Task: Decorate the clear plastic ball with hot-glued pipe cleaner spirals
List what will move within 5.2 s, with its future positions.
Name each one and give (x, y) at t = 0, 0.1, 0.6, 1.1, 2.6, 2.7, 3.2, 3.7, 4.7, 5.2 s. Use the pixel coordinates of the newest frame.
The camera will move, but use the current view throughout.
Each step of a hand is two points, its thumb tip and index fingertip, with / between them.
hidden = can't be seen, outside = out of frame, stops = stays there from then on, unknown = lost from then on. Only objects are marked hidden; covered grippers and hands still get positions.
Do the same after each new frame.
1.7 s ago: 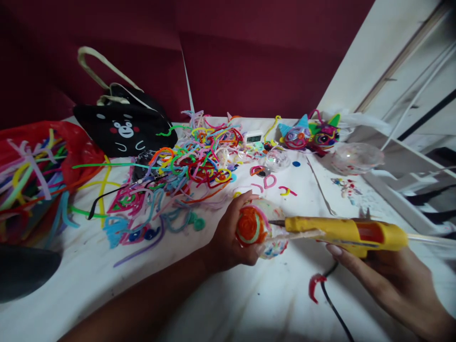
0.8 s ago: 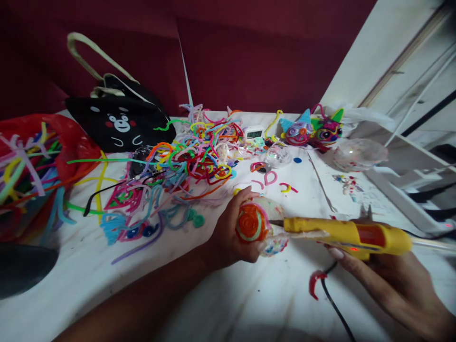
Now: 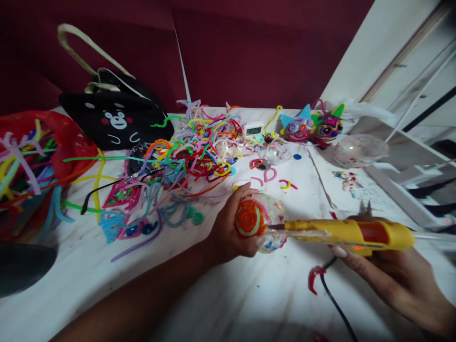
yellow hot glue gun: (351, 234) (355, 234) (351, 242) (348, 251) (347, 256) (348, 258) (349, 251) (349, 254) (350, 258) (351, 248)

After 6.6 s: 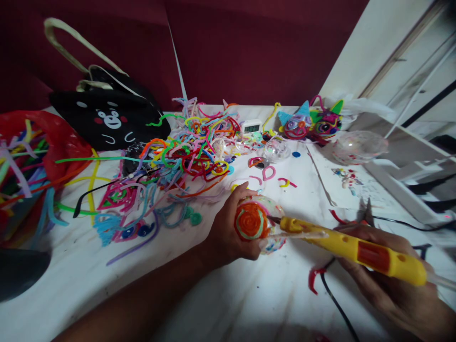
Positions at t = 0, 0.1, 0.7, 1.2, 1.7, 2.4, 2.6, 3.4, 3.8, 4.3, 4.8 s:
yellow hot glue gun: (351, 248) (352, 249) (356, 241) (352, 238) (348, 235) (340, 230) (346, 241) (350, 252) stops
left hand: (262, 245)/(248, 186) (261, 243)/(247, 184) (261, 239)/(262, 202) (260, 240)/(261, 204) (260, 239)/(263, 206) stops
right hand: (340, 256)/(343, 240) (342, 259)/(343, 241) (343, 252)/(345, 238) (335, 252)/(335, 240) (330, 251)/(330, 242) (327, 248)/(325, 235) (329, 253)/(322, 237) (330, 270)/(321, 244) (335, 270)/(326, 248) (334, 272)/(326, 243) (334, 269)/(328, 241)

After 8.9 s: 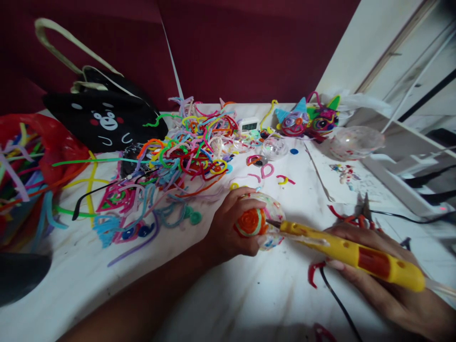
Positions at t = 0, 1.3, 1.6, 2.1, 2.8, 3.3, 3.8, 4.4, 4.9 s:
clear plastic ball with orange pipe cleaner spiral: (261, 221) (260, 221) (260, 220) (257, 219) (250, 213) (266, 240) (264, 241) stops
yellow hot glue gun: (351, 253) (346, 256) (344, 255) (345, 218) (325, 234) (313, 248) (313, 248) (313, 248) hidden
left hand: (259, 237)/(263, 207) (258, 237)/(262, 205) (257, 235)/(261, 204) (256, 233)/(255, 196) (251, 224)/(239, 185) (265, 258)/(260, 199) (262, 257)/(261, 197) (264, 259)/(262, 196) (259, 255)/(262, 197)
right hand: (334, 266)/(328, 240) (338, 264)/(328, 244) (341, 263)/(329, 241) (338, 243)/(331, 248) (326, 256)/(334, 254) (315, 242)/(303, 233) (289, 243)/(283, 235) (283, 243)/(281, 232) (282, 241)/(277, 239)

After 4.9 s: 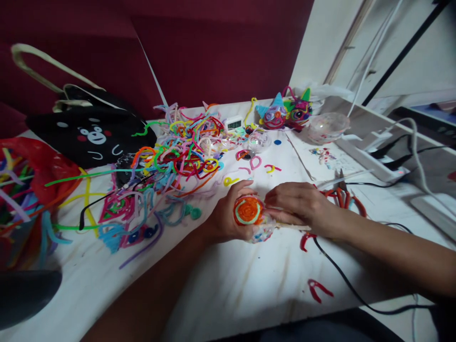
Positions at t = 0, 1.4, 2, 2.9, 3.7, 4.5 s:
left hand: (256, 233)/(251, 184) (255, 236)/(255, 189) (253, 234)/(258, 192) (255, 231)/(259, 192) (258, 227)/(264, 195) (259, 227)/(263, 193)
right hand: (270, 214)/(267, 214) (274, 220)/(265, 218) (273, 220)/(267, 220) (268, 222)/(267, 220) (268, 219)/(269, 223) (273, 223)/(269, 225)

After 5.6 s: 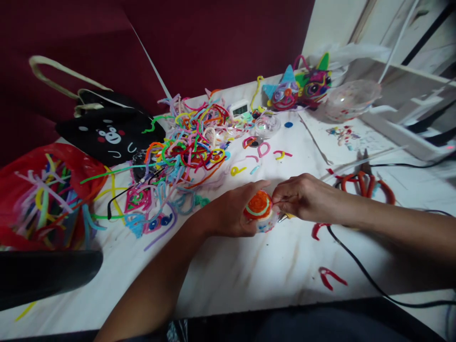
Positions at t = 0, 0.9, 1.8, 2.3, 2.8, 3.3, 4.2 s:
left hand: (253, 224)/(272, 185) (253, 221)/(278, 192) (251, 221)/(267, 182) (251, 223)/(263, 182) (252, 222)/(260, 189) (253, 223)/(259, 190) (254, 223)/(259, 193)
right hand: (278, 207)/(277, 211) (279, 203)/(275, 212) (271, 202)/(267, 205) (272, 199)/(272, 204) (267, 199)/(266, 201) (267, 196)/(267, 202) (266, 195)/(265, 195)

